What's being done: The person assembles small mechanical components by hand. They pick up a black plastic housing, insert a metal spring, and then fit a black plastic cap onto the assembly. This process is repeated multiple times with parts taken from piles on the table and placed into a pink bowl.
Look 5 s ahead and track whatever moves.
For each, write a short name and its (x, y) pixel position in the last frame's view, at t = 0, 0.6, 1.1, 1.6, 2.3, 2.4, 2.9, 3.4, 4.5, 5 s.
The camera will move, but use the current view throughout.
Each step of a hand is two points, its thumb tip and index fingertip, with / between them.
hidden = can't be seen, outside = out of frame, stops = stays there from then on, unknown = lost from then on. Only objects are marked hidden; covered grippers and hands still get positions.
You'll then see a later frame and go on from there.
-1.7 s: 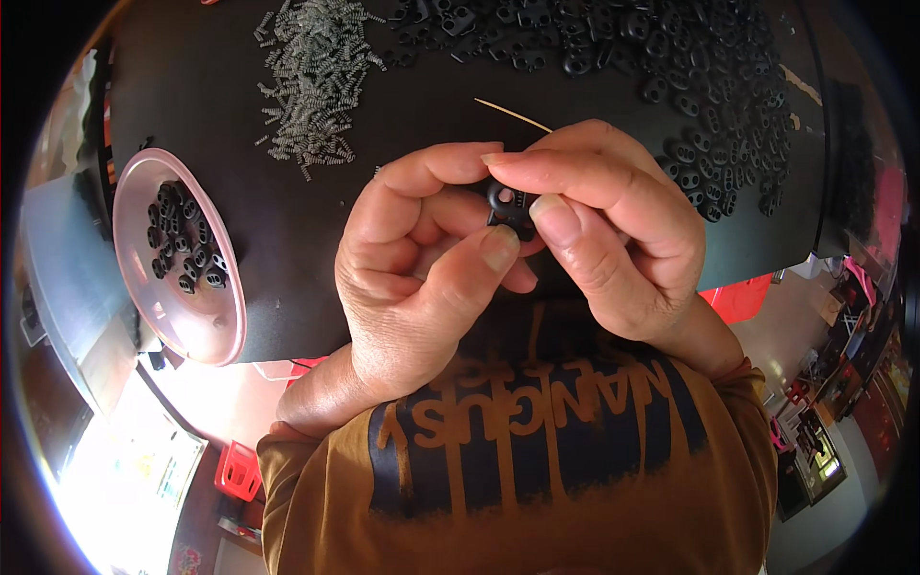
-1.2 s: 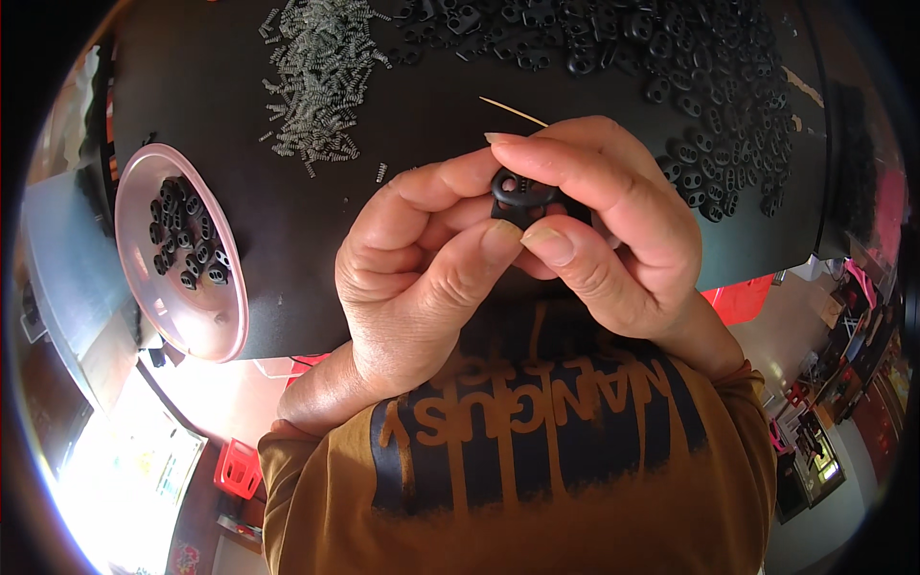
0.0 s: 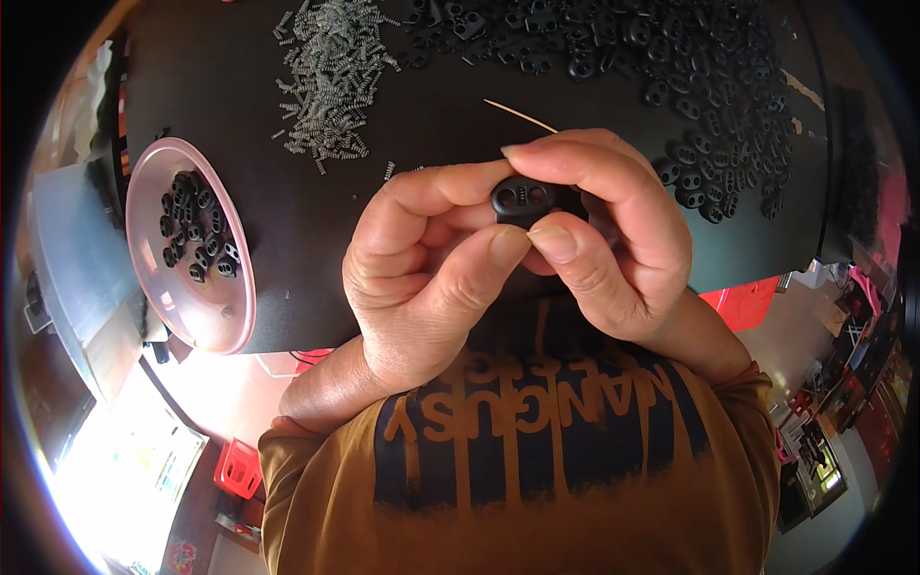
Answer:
black plastic cord lock: (523, 200) (516, 209) (145, 315) hidden hidden hidden hidden hidden hidden hidden
small metal spring: hidden hidden (417, 171) (418, 171) hidden hidden hidden hidden (581, 173) (593, 165)
left hand: (502, 243)/(488, 166) (495, 244)/(486, 173) (157, 335)/(126, 318) (391, 193)/(393, 174) (467, 207)/(482, 212) (473, 215)/(490, 212) (516, 93)/(538, 74) (521, 75)/(525, 57) (549, 186)/(544, 136) (532, 146)/(528, 127)
right hand: (552, 229)/(525, 153) (520, 249)/(527, 184) (483, 314)/(485, 290) (488, 336)/(485, 311) (536, 215)/(514, 234) (540, 209)/(516, 231) (537, 243)/(528, 255) (536, 261)/(527, 271) (617, 192)/(592, 176) (625, 185)/(594, 162)

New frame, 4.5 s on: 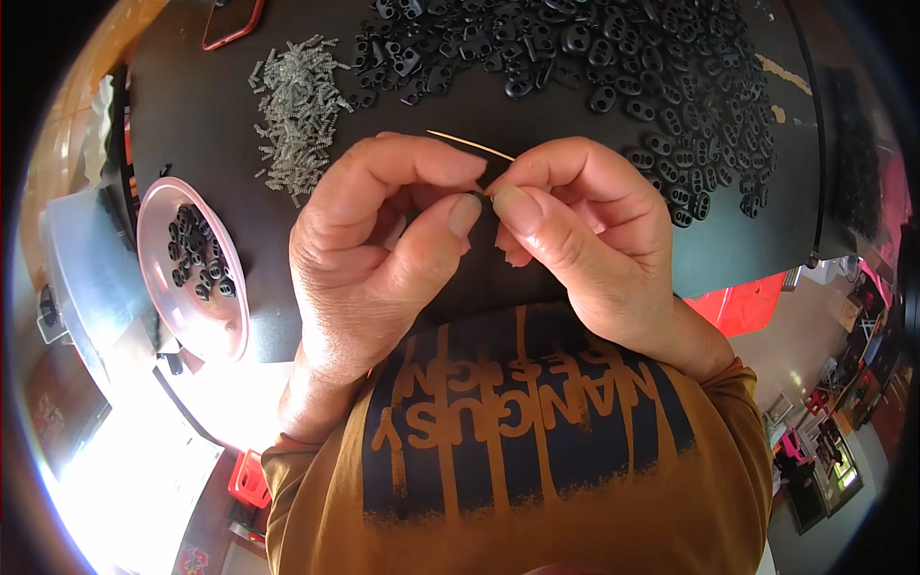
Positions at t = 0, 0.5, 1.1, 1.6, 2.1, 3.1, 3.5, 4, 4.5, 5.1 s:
small metal spring: (489, 198) (496, 190) (483, 206) hidden hidden (447, 212) (402, 220) (419, 231) stops
black plastic inner housing: (476, 196) (476, 196) (467, 207) (470, 205) (472, 204) (415, 210) (380, 215) (392, 223) stops
left hand: (468, 212)/(461, 165) (441, 179)/(449, 158) (438, 210)/(445, 175) (462, 221)/(465, 190) (462, 220)/(458, 172) (410, 223)/(403, 199) (372, 226)/(373, 203) (389, 233)/(389, 211) (383, 223)/(386, 202) (386, 230)/(388, 204)
right hand: (530, 212)/(508, 198) (533, 205)/(504, 186) (506, 211)/(495, 205) (497, 215)/(511, 209) (516, 204)/(503, 186) (480, 222)/(492, 209) unknown

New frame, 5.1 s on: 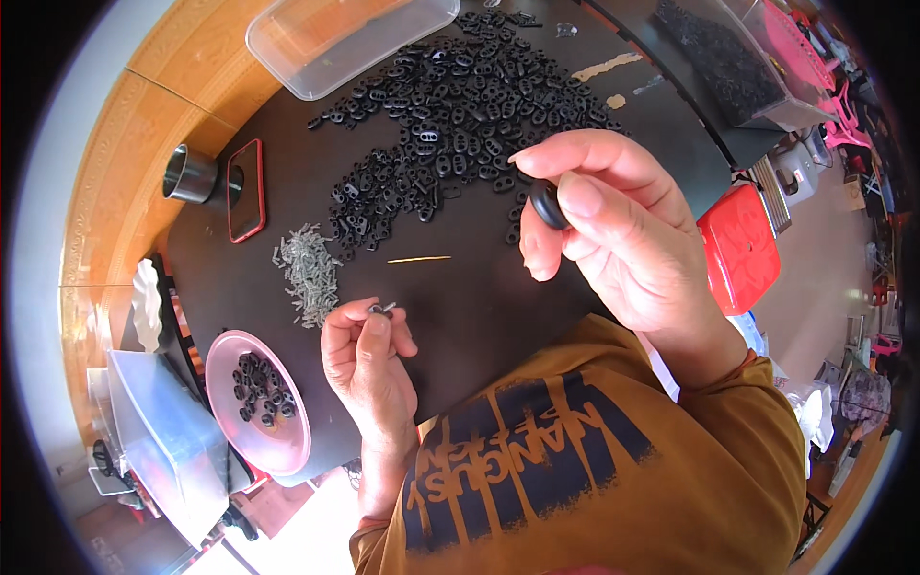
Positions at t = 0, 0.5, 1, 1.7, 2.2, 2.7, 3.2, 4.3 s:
small metal spring: (390, 306) (394, 309) (391, 312) (400, 313) (399, 328) (384, 334) (386, 328) (404, 323)
black plastic inner housing: (377, 309) (383, 310) (380, 314) (387, 314) (386, 331) (372, 339) (375, 333) (391, 327)
black oval plastic cap: (548, 204) (543, 206) (512, 204) (474, 228) (390, 306) (391, 314) (393, 309) (426, 306)
left hand: (374, 317)/(371, 304) (382, 319)/(378, 305) (379, 322)/(374, 307) (378, 323)/(372, 291) (380, 338)/(369, 324) (367, 346)/(357, 332) (372, 340)/(360, 327) (390, 333)/(376, 321)
right hand: (581, 175)/(518, 154) (566, 184)/(518, 176) (535, 197)/(496, 193) (494, 193)/(457, 206) (409, 292)/(389, 281) (408, 311)/(394, 293) (410, 292)/(387, 287) (446, 306)/(416, 292)

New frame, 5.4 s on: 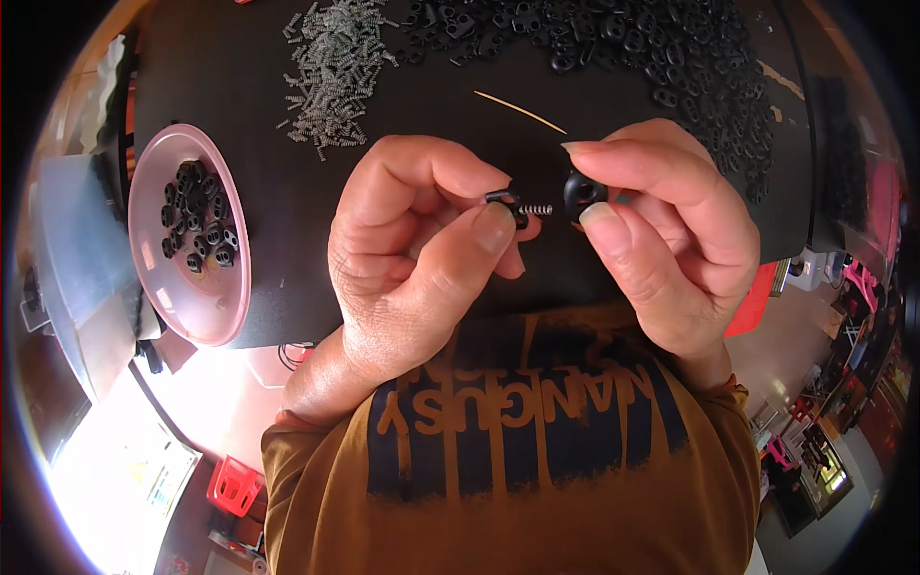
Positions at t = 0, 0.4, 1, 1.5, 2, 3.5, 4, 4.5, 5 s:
black plastic inner housing: (506, 206) (503, 202) (517, 200) (520, 193) (535, 201) hidden hidden hidden hidden
black oval plastic cap: (584, 194) (569, 196) (551, 187) (551, 184) (550, 172) (554, 204) (556, 207) (555, 202) (525, 223)
left hand: (497, 219)/(485, 176) (491, 221)/(485, 176) (494, 218)/(496, 168) (504, 221)/(497, 161) (520, 234)/(515, 123) (522, 246)/(518, 159) (524, 249)/(512, 154) (524, 241)/(517, 159) (498, 247)/(506, 200)
right hand: (597, 229)/(584, 155) (582, 227)/(574, 161) (575, 211)/(547, 146) (580, 212)/(560, 151) (553, 231)/(544, 127) (568, 249)/(544, 152) unknown

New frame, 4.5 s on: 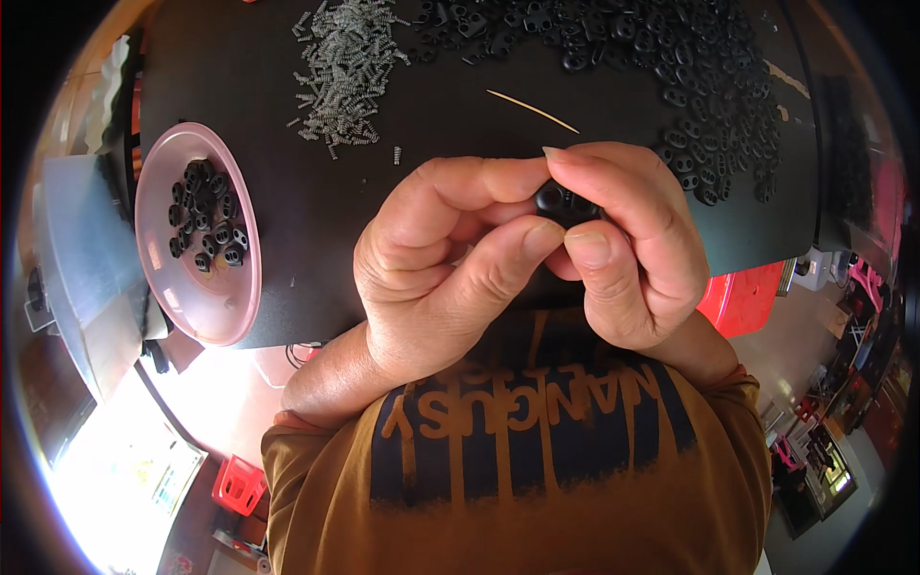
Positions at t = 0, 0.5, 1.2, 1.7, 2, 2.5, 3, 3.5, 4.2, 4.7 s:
black oval plastic cap: (566, 203) (537, 224) (209, 252) hidden hidden hidden hidden hidden hidden hidden
small metal spring: (397, 155) (397, 155) (397, 155) (397, 155) (397, 155) (397, 155) (400, 140) (507, 187) (516, 189) (528, 193)
left hand: (536, 241)/(529, 159) (509, 247)/(518, 200) (216, 265)/(175, 250) (383, 185)/(370, 170) (388, 167)/(381, 166) (381, 169)/(375, 160) (389, 157)/(382, 155) (489, 184)/(484, 192) (492, 203)/(494, 189) (493, 197)/(505, 189)
right hand: (582, 247)/(557, 162) (553, 254)/(533, 185) (513, 241)/(499, 218) (500, 245)/(485, 230) (497, 249)/(482, 235) (497, 242)/(478, 221) (497, 239)/(481, 220) (527, 216)/(509, 172) (539, 206)/(522, 176) (543, 210)/(526, 179)

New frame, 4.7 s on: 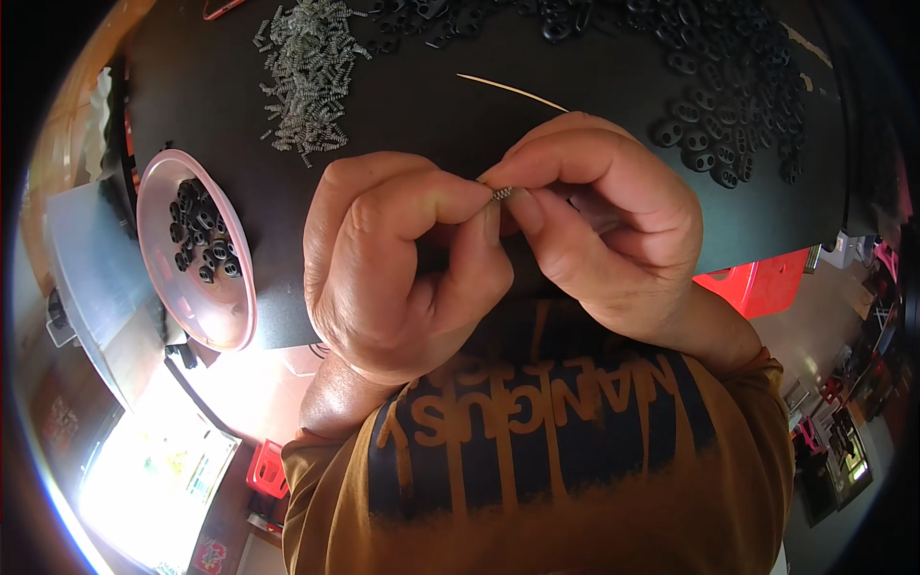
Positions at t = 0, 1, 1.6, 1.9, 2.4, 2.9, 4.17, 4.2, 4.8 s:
black plastic inner housing: hidden hidden hidden hidden hidden (413, 53) (502, 164) stops
left hand: (470, 195)/(472, 192) (457, 220)/(464, 205) (457, 211)/(472, 222) (446, 211)/(457, 203) (430, 44)/(413, 44) (423, 49)/(406, 44) (500, 178)/(477, 135) (499, 179)/(477, 137) (496, 191)/(487, 148)
right hand: (526, 208)/(501, 176) (525, 213)/(511, 207) (526, 216)/(508, 222) (530, 218)/(522, 233) (532, 231)/(528, 238) (536, 221)/(518, 221) (568, 153)/(531, 153) (568, 153)/(530, 153) (549, 177)/(530, 160)

